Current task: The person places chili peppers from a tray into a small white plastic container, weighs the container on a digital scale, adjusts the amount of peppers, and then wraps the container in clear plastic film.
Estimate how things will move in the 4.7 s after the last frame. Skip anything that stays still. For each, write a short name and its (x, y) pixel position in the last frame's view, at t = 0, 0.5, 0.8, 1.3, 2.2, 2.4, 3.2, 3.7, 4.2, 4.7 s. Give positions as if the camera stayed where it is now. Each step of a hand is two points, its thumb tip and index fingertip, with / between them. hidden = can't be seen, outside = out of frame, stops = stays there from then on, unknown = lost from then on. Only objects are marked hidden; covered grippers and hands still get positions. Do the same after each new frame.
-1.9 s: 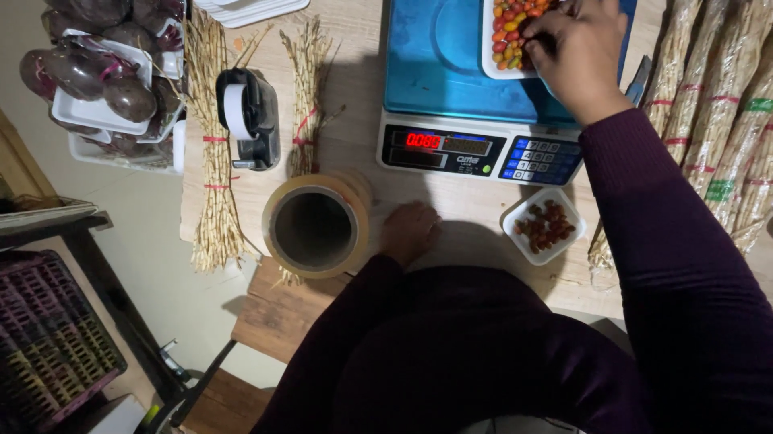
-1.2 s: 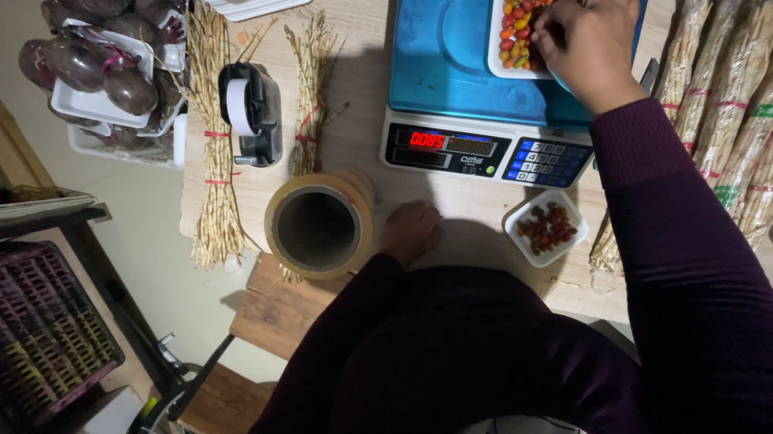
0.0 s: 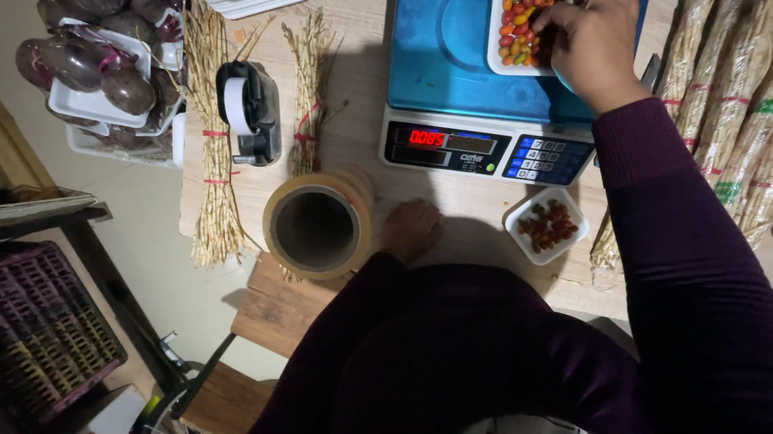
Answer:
white foam tray full of chili peppers: (527, 28) (527, 28) (527, 28) (527, 28) (527, 28) (527, 28) (527, 28) (537, 17) (577, 43) (768, 286)
white foam tray with a few chili peppers: (546, 225) (546, 225) (546, 225) (546, 225) (546, 225) (546, 225) (498, 234) (461, 229) stops
left hand: (441, 220)/(431, 223) (445, 222)/(435, 232) (458, 234)/(448, 235) (463, 227)/(460, 238) (456, 235)/(468, 207) (470, 249)/(483, 227) (460, 234)/(459, 228) (421, 264)/(419, 254) (423, 280)/(425, 274) (525, 287)/(540, 281)
right hand: (566, 31)/(543, 17) (621, 152)/(614, 149) (466, 258)/(476, 247) (496, 219)/(504, 214) (668, 157)/(666, 139) (635, 277)/(618, 271) (606, 194)/(604, 188) (576, 61)/(579, 47) (613, 94)/(618, 84) outside

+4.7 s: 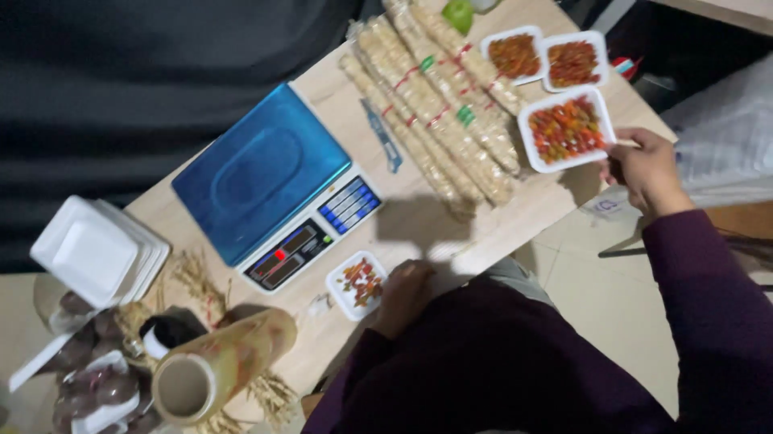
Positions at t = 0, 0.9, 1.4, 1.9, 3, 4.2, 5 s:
white foam tray full of chili peppers: (566, 129) (597, 133) stops
short roll of plastic cling film: hidden hidden hidden (717, 87) (456, 277) (440, 279) (443, 276)
left hand: (431, 283)/(433, 271) (513, 214)/(511, 206) (467, 289)/(448, 278) (399, 280)/(388, 263) (407, 285)/(403, 286) (437, 296)/(426, 280) (457, 293)/(437, 268)
right hand: (608, 144)/(607, 132) outside unknown

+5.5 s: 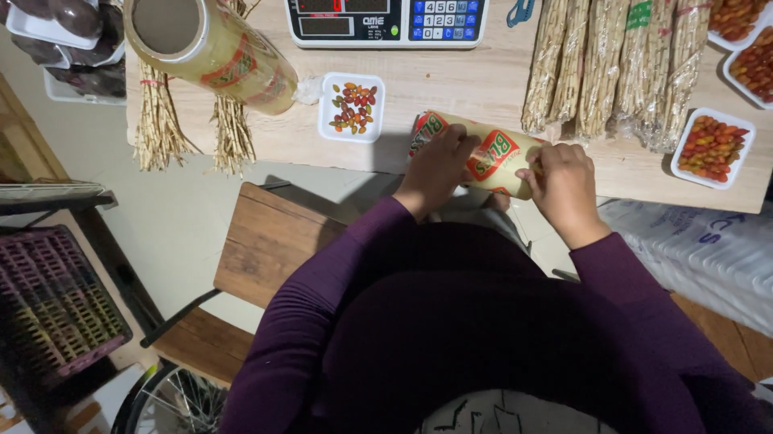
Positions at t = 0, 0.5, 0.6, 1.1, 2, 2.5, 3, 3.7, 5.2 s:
short roll of plastic cling film: (479, 154) (477, 153) (477, 154) (477, 156) (478, 150) (477, 151) (477, 152) (479, 155) (519, 160)
left hand: (470, 179)/(477, 142) (469, 178)/(475, 141) (470, 178)/(476, 141) (491, 170)/(490, 140) (533, 149)/(519, 149) (527, 147)/(517, 147) (522, 163)/(514, 153) (532, 154)/(517, 156) (471, 148)/(474, 129)
right hand: (522, 174)/(535, 164) (532, 171)/(536, 167) (532, 169)/(536, 167) (529, 168)/(540, 161) (531, 165)/(540, 161) (535, 168)/(539, 159) (526, 157)/(529, 162) (534, 175)/(537, 174) (548, 119)/(540, 120)

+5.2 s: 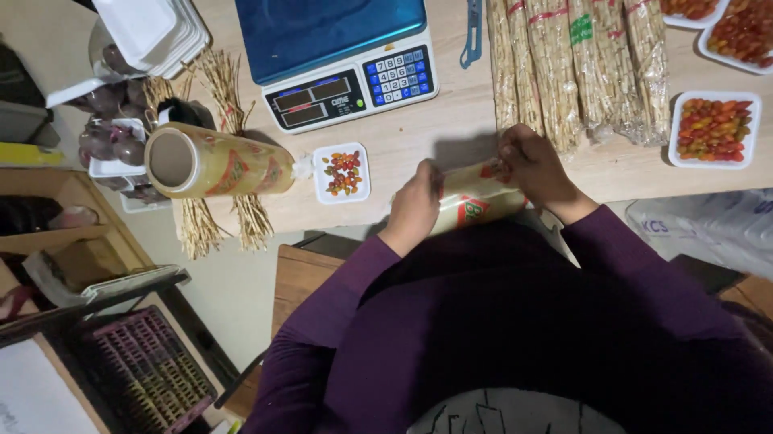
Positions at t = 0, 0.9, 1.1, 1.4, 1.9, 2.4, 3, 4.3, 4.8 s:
white foam tray full of chili peppers: (714, 129) (707, 135) (712, 136) (740, 136) (480, 177) (455, 172) (454, 174) (438, 156) (438, 160)
short roll of plastic cling film: (478, 197) (450, 190) (447, 187) (435, 177) (413, 176) stops
left hand: (437, 192)/(437, 174) (467, 143)/(474, 145) (460, 130)/(466, 137) (434, 102)/(443, 109) (422, 100)/(432, 100) (428, 99)/(439, 99) (425, 83)/(436, 81) (474, 206)/(479, 194) (476, 209)/(486, 188)
right hand: (507, 148)/(499, 151) (744, 165)/(753, 158) (748, 178)/(761, 156) outside (525, 181)/(525, 170) (495, 172)/(493, 172) (496, 182)/(488, 167) (493, 175)/(492, 173) (542, 154)/(541, 167)

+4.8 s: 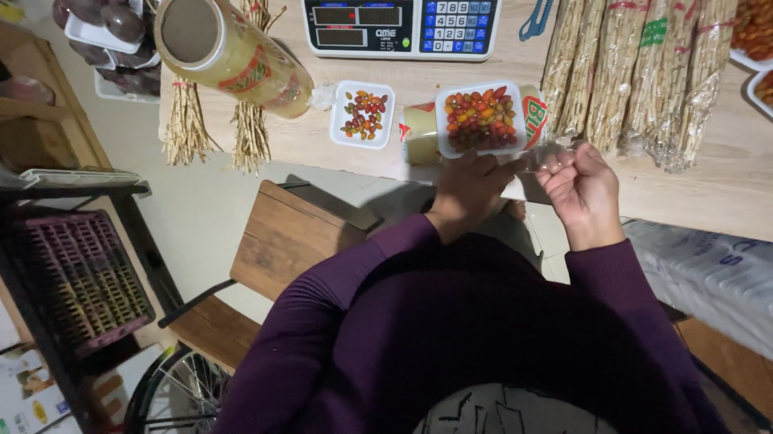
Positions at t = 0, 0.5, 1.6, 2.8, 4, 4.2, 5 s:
white foam tray full of chili peppers: (481, 119) (477, 125) (484, 122) (488, 130) (491, 131) (492, 131) (499, 141)
left hand: (508, 178)/(527, 158) (517, 187)/(510, 174) (470, 180)/(471, 177) (453, 172)/(450, 168) (460, 152)/(464, 149) (463, 153)/(467, 149) (465, 163)/(465, 148)
right hand: (583, 143)/(579, 155) (526, 144)/(531, 157) (532, 149)/(522, 143) (537, 154)/(521, 139) (541, 121)/(531, 114) (531, 120)/(529, 115) (549, 148)/(526, 130)

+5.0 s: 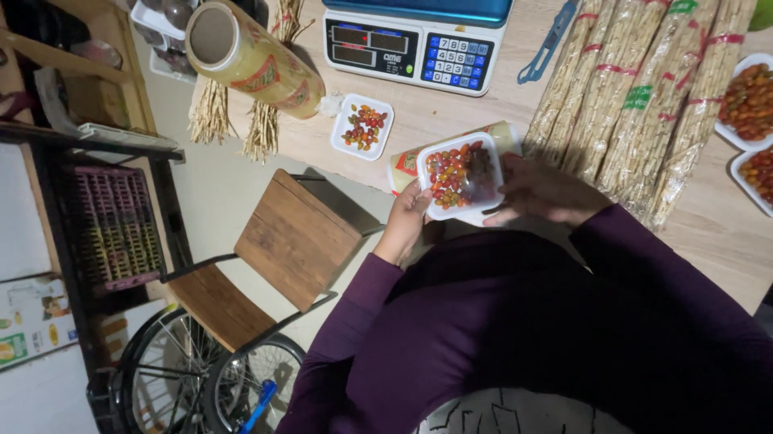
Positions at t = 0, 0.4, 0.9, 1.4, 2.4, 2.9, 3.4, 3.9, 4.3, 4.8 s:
white foam tray full of chili peppers: (460, 175) (461, 148) (453, 143) (434, 95) (429, 106) (428, 91) (429, 96) (423, 103) (425, 97) (411, 83)
blue utility knife: (547, 43) (547, 43) (547, 43) (547, 43) (537, 26) (598, 123) (503, 144) (577, 114) (493, 157) (425, 191)
left hand: (430, 188)/(435, 175) (425, 167)/(426, 148) (352, 96)/(398, 84) (381, 117)/(431, 94) (436, 150)/(438, 128) (433, 135)/(435, 114) (435, 141)/(429, 108) (435, 147)/(426, 110) (438, 142)/(428, 102) (428, 132)/(418, 94)
right hand: (497, 189)/(482, 170) (496, 169)/(481, 135) (496, 165)/(479, 127) (471, 105)/(449, 78) (524, 56)/(532, 44) (584, 129)/(587, 110) (518, 152)/(507, 133) (570, 137)/(584, 134) (508, 157)/(501, 149) (429, 187)/(420, 181)

